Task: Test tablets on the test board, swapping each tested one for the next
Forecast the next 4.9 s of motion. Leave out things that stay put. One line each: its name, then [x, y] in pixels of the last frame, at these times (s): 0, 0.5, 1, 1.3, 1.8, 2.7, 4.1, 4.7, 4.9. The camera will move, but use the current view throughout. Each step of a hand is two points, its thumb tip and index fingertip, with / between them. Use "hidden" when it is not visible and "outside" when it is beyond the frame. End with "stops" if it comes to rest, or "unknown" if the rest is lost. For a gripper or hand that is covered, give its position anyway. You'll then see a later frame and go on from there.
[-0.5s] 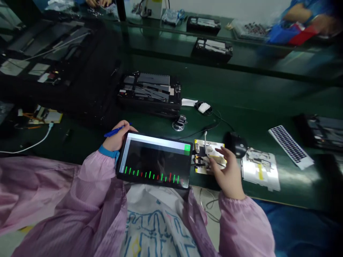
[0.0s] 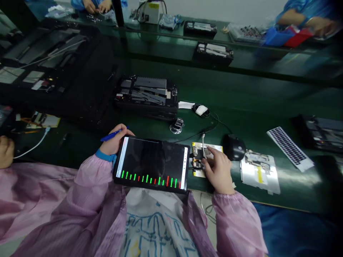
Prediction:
blue pen: [110, 136] [113, 136] [114, 137] [114, 137] [115, 137] [116, 138] [113, 128] [113, 128] [115, 130]
left hand: [129, 127]/[125, 132] [130, 130]/[125, 133] [130, 132]/[125, 134] [130, 131]/[125, 134] [131, 133]/[125, 134] [131, 134]/[126, 135] [130, 126]/[123, 126] stops
right hand: [205, 159]/[207, 148] [181, 188]/[177, 182] [160, 190]/[157, 182] [178, 180]/[177, 173] [175, 172]/[182, 154] [156, 191]/[151, 181] [200, 167]/[193, 171] [197, 165]/[194, 173] [195, 166]/[192, 173]

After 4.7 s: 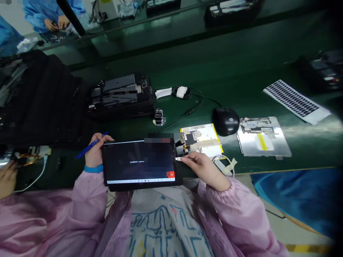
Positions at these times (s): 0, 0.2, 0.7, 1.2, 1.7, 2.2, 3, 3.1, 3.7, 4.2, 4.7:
blue pen: [90, 146] [93, 147] [93, 149] [90, 152] [89, 153] [89, 152] [87, 150] [87, 150] [88, 146] [88, 147] [85, 148]
white charging cable: [180, 159] [179, 159] [181, 163] [179, 162] [183, 163] [209, 198] [209, 198] [209, 198] hidden hidden hidden
black USB adapter cable: [187, 113] [187, 113] [187, 113] [187, 113] [187, 113] [187, 113] [187, 125] [184, 124] [191, 118] stops
left hand: [105, 139]/[100, 140] [107, 139]/[101, 140] [106, 141]/[101, 142] [102, 144]/[98, 145] [102, 145]/[98, 146] [102, 144]/[97, 145] [102, 143]/[97, 144] [102, 143]/[98, 143] [104, 140]/[98, 140] [103, 140]/[96, 141] [101, 141]/[95, 141]
right hand: [181, 157]/[184, 164] [179, 158]/[181, 165] [179, 163]/[182, 162] [175, 171]/[173, 167] [178, 172]/[176, 167] [200, 141]/[200, 129] [178, 137]/[180, 139] [177, 152]/[177, 151] [178, 160]/[177, 159] [176, 158]/[178, 160] [181, 159]/[176, 155]

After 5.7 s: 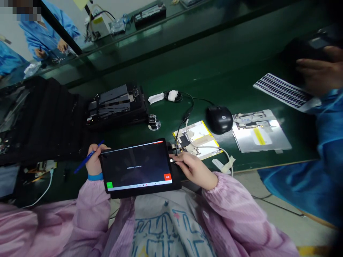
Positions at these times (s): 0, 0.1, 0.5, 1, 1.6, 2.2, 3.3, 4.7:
black tablet: [137, 168] [137, 168] [137, 167] [137, 169] [137, 169] [137, 168] [137, 170] [139, 182]
blue pen: [87, 158] [87, 157] [89, 155] [88, 158] [88, 158] [89, 154] [89, 157] [90, 168]
left hand: [101, 149]/[95, 150] [101, 149]/[95, 150] [103, 148]/[96, 150] [102, 148]/[96, 151] [102, 148]/[96, 151] [103, 147]/[97, 149] [103, 148]/[96, 151] [98, 160]/[98, 161]

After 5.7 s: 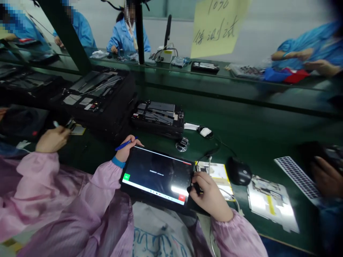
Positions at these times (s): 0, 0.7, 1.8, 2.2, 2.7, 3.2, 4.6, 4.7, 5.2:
right hand: [196, 186]/[192, 184] [156, 175]/[161, 155] [163, 203]/[163, 192] [161, 204]/[163, 188] [107, 246]/[96, 243] unknown

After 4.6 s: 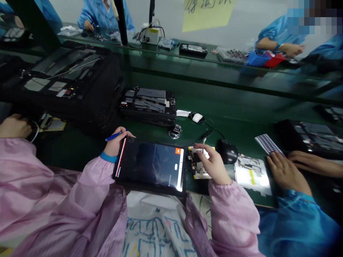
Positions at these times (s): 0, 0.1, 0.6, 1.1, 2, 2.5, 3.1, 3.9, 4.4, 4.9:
black tablet: [151, 166] [151, 165] [151, 166] [152, 166] [159, 165] [157, 167] [158, 166] [156, 166] [153, 165] [152, 166]
right hand: [199, 151]/[195, 146] [196, 154]/[193, 148] [178, 177]/[184, 152] [177, 179]/[183, 152] [183, 173]/[195, 147] [182, 172]/[194, 149] [181, 171]/[190, 149] [175, 183]/[186, 155] [200, 159]/[208, 146] [207, 159]/[210, 146]

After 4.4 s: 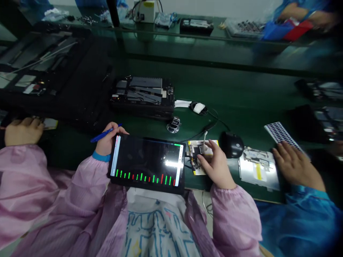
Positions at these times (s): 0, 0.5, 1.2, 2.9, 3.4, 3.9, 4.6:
black tablet: [147, 163] [147, 164] [145, 164] [146, 166] [151, 170] [144, 168] [146, 162]
blue pen: [104, 133] [105, 134] [104, 134] [99, 142] [88, 196] [102, 193] [125, 181]
left hand: [118, 128]/[116, 131] [118, 128]/[116, 131] [117, 129]/[114, 130] [117, 139]/[107, 137] [107, 184]/[101, 188] [116, 189]/[115, 187] [135, 175]/[146, 182]
right hand: [199, 155]/[209, 140] [207, 155]/[210, 140] [197, 164]/[191, 156] [198, 157]/[195, 153] [200, 178]/[185, 170] [170, 171]/[166, 160] [161, 180]/[162, 185]

